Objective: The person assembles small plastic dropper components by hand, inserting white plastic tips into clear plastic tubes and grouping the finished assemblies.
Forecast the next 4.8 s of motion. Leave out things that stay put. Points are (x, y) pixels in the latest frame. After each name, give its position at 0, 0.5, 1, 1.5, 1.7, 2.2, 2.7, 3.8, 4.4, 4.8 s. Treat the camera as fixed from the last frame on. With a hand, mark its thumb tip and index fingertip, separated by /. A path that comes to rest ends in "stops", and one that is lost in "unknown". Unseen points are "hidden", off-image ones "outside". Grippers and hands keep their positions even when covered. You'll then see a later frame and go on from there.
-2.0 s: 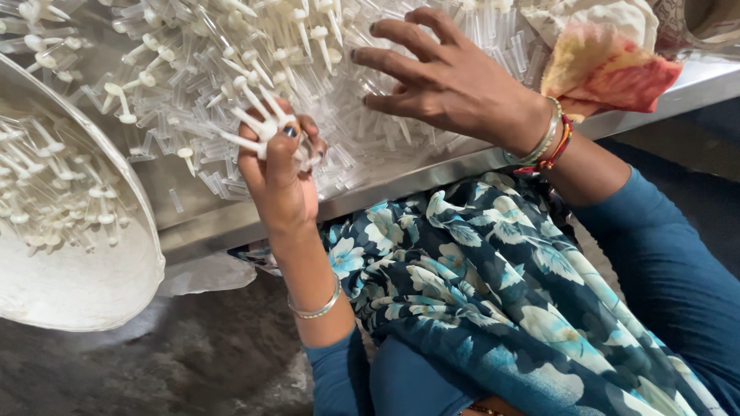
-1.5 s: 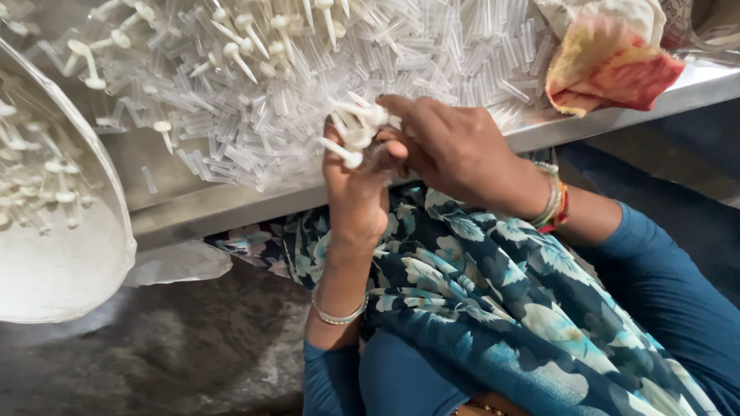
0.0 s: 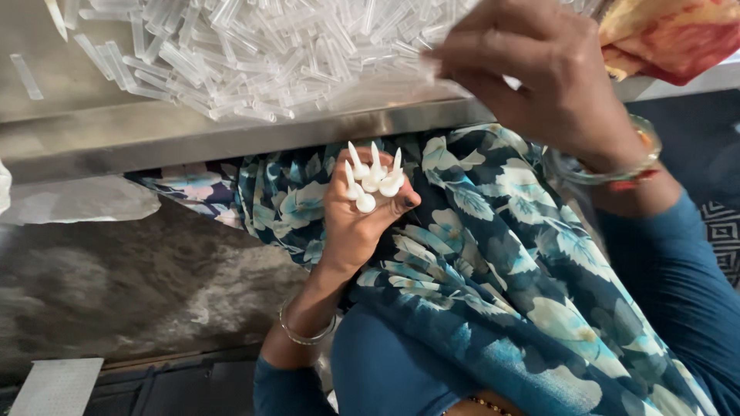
bunch of white-tipped droppers: (373, 180) (405, 201) (380, 187) (376, 185) (378, 184) (386, 183) (381, 185) (386, 187) (396, 192) (398, 190)
clear plastic tube: hidden (428, 187) (408, 164) (404, 162) (407, 162) (413, 162) (409, 162) (413, 165) (419, 173) (418, 177)
clear plastic tube: hidden hidden hidden (433, 141) (412, 174) (416, 177) (416, 177) (423, 179) (433, 186) (434, 185)
clear plastic tube: hidden hidden hidden hidden hidden hidden hidden (395, 156) (407, 162) (410, 162)
left hand: (411, 198)/(385, 164) (425, 213)/(409, 151) (407, 200)/(379, 139) (410, 197)/(379, 135) (410, 198)/(377, 134) (414, 196)/(371, 126) (412, 197)/(369, 129) (413, 199)/(365, 125) (419, 199)/(372, 126) (419, 197)/(370, 123)
right hand: (441, 73)/(432, 55) (454, 192)/(441, 182) (407, 81)/(408, 46) (449, 159)/(448, 144) (439, 173)/(436, 156) (430, 188)/(433, 169) (451, 63)/(437, 58) (442, 50)/(417, 30) (444, 179)/(434, 160) (445, 178)/(428, 161)

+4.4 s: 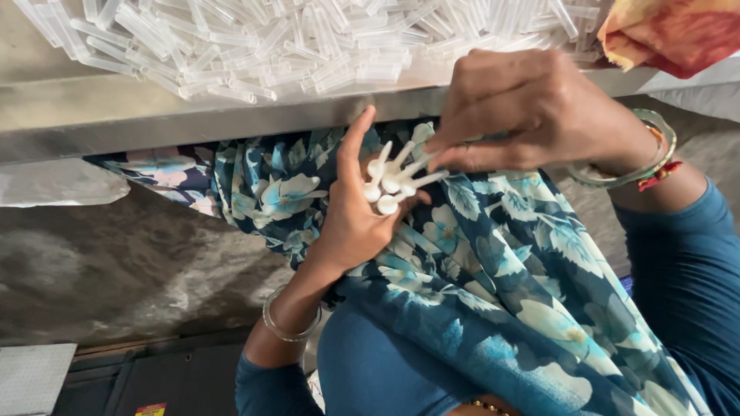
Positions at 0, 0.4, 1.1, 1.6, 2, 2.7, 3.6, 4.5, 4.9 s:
bunch of white-tipped droppers: (392, 184) (396, 182) (393, 182) (397, 179) (385, 173) (402, 188) (379, 171) (392, 174) (410, 184)
clear plastic tube: (417, 164) (418, 168) (417, 163) (422, 162) (409, 154) hidden (402, 151) hidden hidden
clear plastic tube: (432, 178) (433, 177) (434, 175) (438, 173) (423, 168) (439, 184) (420, 162) (440, 175) (448, 181)
clear plastic tube: (405, 151) (409, 152) (405, 152) (408, 152) (397, 143) hidden (390, 140) (405, 145) hidden
clear plastic tube: hidden hidden (396, 138) (395, 144) (378, 138) hidden (371, 134) (391, 136) (387, 133)
left hand: (416, 191)/(369, 112) (416, 189)/(369, 109) (412, 191)/(362, 117) (416, 185)/(369, 104) (408, 186)/(355, 105) (416, 186)/(374, 108) (406, 179)/(347, 97) (415, 183)/(353, 97) (414, 189)/(371, 104)
right hand: (448, 173)/(438, 152) (450, 172)/(433, 153) (435, 143)/(420, 129) (432, 132)/(418, 113) (437, 5)/outside (421, 199)/(402, 176) (440, 35)/(423, 20) (449, 175)/(423, 175) (419, 182)/(351, 105)

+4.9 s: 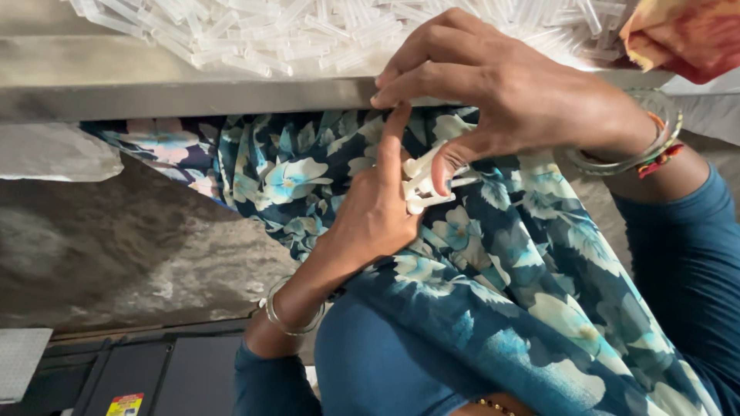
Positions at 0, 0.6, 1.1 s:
bunch of white-tipped droppers: (424, 183) (405, 164) (392, 158)
clear plastic tube: (462, 181) (444, 169) hidden
left hand: (426, 188)/(392, 101) (429, 191)/(384, 93) (425, 188)/(398, 114)
right hand: (438, 179)/(378, 98) (466, 167)/(364, 101) (425, 219)/(374, 110)

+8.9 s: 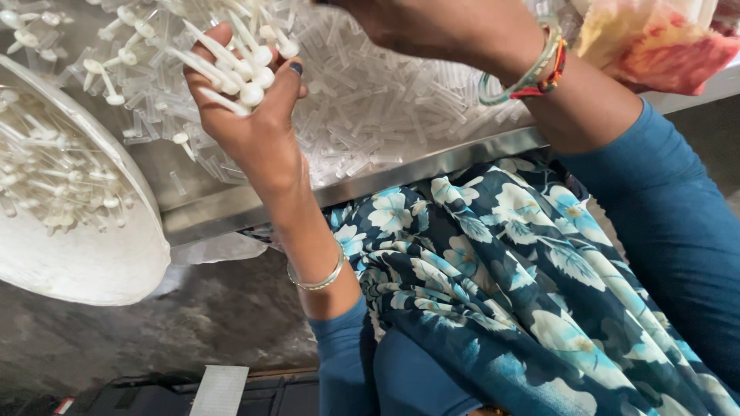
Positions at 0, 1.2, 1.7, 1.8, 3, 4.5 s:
bunch of white-tipped droppers: (240, 69) (229, 76) (238, 80) (235, 78) (220, 97) (265, 110)
left hand: (288, 64)/(226, 33) (283, 63)/(230, 37) (268, 80)/(258, 50) (265, 78)/(269, 49) (273, 99)/(198, 70) (319, 110)/(247, 69)

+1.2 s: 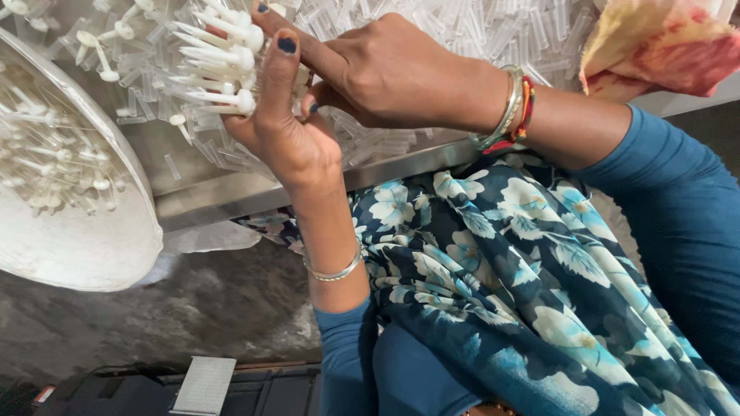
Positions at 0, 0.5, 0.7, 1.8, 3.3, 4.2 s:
bunch of white-tipped droppers: (229, 64) (237, 68) (235, 66) (219, 86) (265, 100) (353, 173)
left hand: (285, 52)/(230, 23) (269, 69)/(259, 37) (267, 66)/(270, 36) (274, 88)/(196, 57) (321, 101)/(248, 57) (393, 198)/(338, 147)
right hand: (323, 101)/(276, 14) (327, 115)/(276, 25) (319, 120)/(272, 29) unknown

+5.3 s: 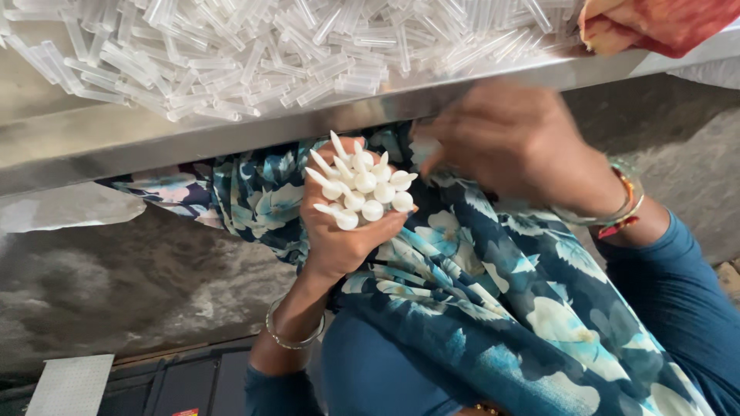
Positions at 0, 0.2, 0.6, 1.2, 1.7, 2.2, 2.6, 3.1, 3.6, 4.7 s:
bunch of white-tipped droppers: (362, 187) (363, 189) (368, 185) (371, 189) (372, 187) (369, 184) (379, 191) (377, 191) (375, 187) (376, 185)
clear plastic tube: hidden hidden hidden hidden hidden hidden hidden hidden (422, 52) (411, 178)
right hand: (445, 158)/(434, 134) (452, 79)/(479, 40) (456, 30)/(456, 17) (466, 180)/(453, 167) (453, 175)/(444, 144) (475, 53)/(440, 43) (433, 162)/(428, 148) (422, 128)/(422, 105) (458, 48)/(421, 37) (398, 54)/(393, 38)

